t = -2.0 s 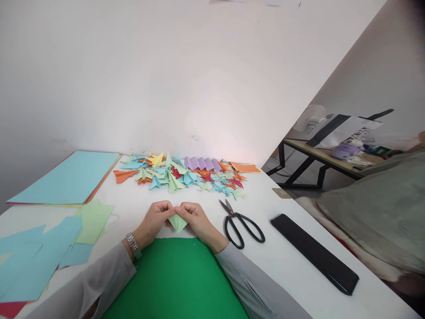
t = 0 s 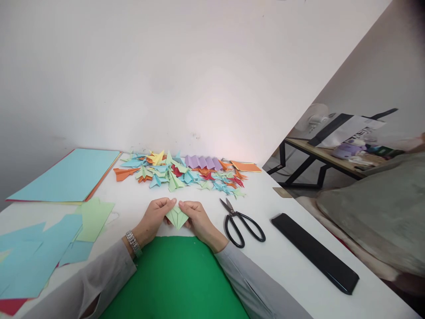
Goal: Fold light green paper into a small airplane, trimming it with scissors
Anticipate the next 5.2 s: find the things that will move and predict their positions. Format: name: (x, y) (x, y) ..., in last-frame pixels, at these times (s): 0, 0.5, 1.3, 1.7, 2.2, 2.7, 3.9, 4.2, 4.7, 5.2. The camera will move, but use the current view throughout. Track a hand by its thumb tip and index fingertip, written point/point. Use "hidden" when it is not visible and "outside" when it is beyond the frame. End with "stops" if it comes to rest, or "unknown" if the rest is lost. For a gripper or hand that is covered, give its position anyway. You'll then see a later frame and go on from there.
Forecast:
left hand: (177, 199)/(171, 212) (176, 198)/(173, 209) (178, 205)/(179, 202) (178, 203)/(176, 203) (177, 200)/(173, 208) (175, 198)/(173, 209) (177, 203)/(174, 205) (176, 204)/(174, 204) (175, 204)/(176, 204) (176, 205)/(178, 206)
right hand: (179, 201)/(181, 219) (176, 204)/(177, 217) (181, 199)/(177, 213) (176, 208)/(178, 211) (173, 211)/(176, 212) (176, 207)/(176, 212) (180, 203)/(179, 200) (180, 204)/(179, 202) (179, 203)/(179, 202) (181, 198)/(179, 211)

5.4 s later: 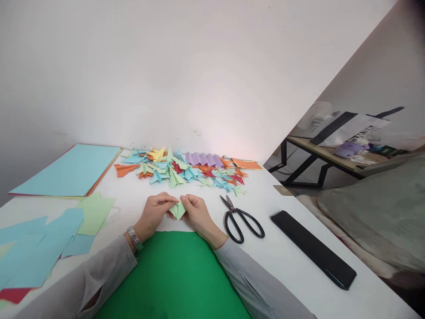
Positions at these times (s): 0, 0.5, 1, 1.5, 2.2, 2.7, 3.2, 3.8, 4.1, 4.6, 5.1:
left hand: (177, 202)/(179, 203) (182, 201)/(179, 205) (182, 204)/(179, 207) (180, 200)/(176, 208) (182, 201)/(175, 209) (180, 200)/(176, 208) (182, 202)/(175, 212) (181, 202)/(178, 209) (178, 199)/(176, 205) (179, 201)/(178, 196) (175, 194)/(176, 202)
right hand: (179, 196)/(180, 207) (184, 193)/(181, 207) (179, 198)/(182, 209) (178, 199)/(180, 211) (177, 199)/(183, 213) (181, 196)/(186, 212) (178, 198)/(184, 215) (180, 198)/(190, 213) (189, 190)/(188, 214) (183, 198)/(186, 206) (179, 202)/(181, 206)

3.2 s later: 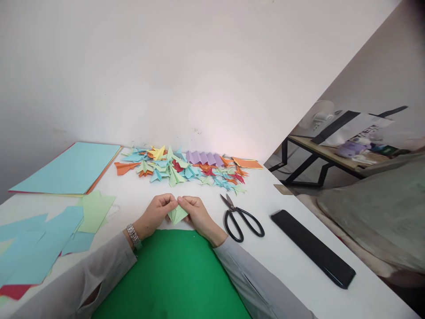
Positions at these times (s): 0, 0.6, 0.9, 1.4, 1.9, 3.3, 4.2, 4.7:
small folded light green paper: (177, 214) (179, 212) (180, 206) (177, 203) (174, 206) (173, 197) (176, 198) (176, 200)
left hand: (182, 200)/(175, 210) (181, 200)/(178, 208) (178, 197)/(176, 204) (178, 199)/(177, 194) (175, 193)/(175, 201) (178, 199)/(178, 195) (177, 197)/(172, 194) (177, 196)/(176, 195)
right hand: (178, 196)/(183, 213) (180, 196)/(190, 211) (189, 188)/(188, 213) (183, 197)/(186, 205) (178, 200)/(181, 205) (181, 196)/(180, 195) (181, 194)/(181, 191) (179, 196)/(181, 194)

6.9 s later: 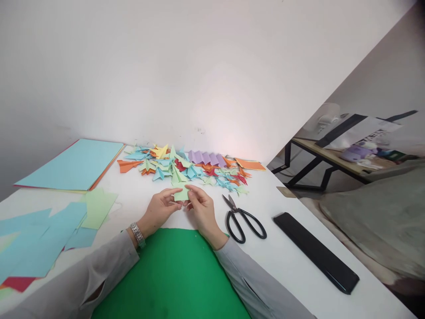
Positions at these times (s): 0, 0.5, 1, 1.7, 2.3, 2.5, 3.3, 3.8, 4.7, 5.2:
left hand: (184, 205)/(182, 188) (180, 197)/(179, 190) (178, 195)/(177, 192) (182, 199)/(181, 197) (180, 198)/(180, 197) (179, 198)/(179, 195) (181, 198)/(176, 201) (180, 197)/(174, 202) (178, 191)/(170, 191) (185, 198)/(182, 208)
right hand: (189, 191)/(185, 186) (187, 193)/(185, 187) (181, 198)/(181, 192) (183, 193)/(185, 198) (183, 194)/(186, 196) (183, 194)/(187, 196) (185, 194)/(189, 197) (185, 193)/(189, 198) (185, 193)/(191, 197) (183, 197)/(190, 199)

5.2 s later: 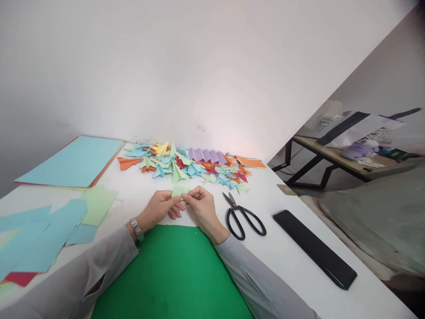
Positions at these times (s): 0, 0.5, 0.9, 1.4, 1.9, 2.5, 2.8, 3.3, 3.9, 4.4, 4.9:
right hand: (183, 194)/(190, 196) (181, 193)/(186, 201) (180, 193)/(184, 202) (185, 190)/(185, 197) (182, 191)/(183, 203) (185, 189)/(186, 200) stops

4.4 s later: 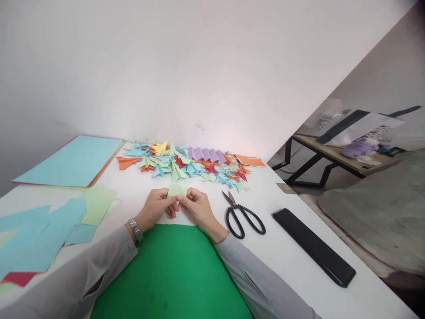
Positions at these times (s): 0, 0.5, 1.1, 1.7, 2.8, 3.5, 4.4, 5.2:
small folded light green paper: (177, 189) (178, 190) (179, 188) (179, 189) (179, 195) (181, 193) (180, 197) (180, 197)
left hand: (184, 196)/(178, 205) (184, 198)/(179, 207) (182, 192)/(173, 201) (179, 189)/(173, 200) (175, 191)/(177, 186) (177, 191)/(175, 186) (178, 192)/(177, 191) (180, 192)/(178, 192)
right hand: (177, 195)/(185, 202) (180, 193)/(186, 202) (183, 190)/(188, 201) (185, 187)/(184, 201) (182, 198)/(179, 190) (190, 187)/(184, 184) (182, 191)/(182, 186) (182, 190)/(181, 190)

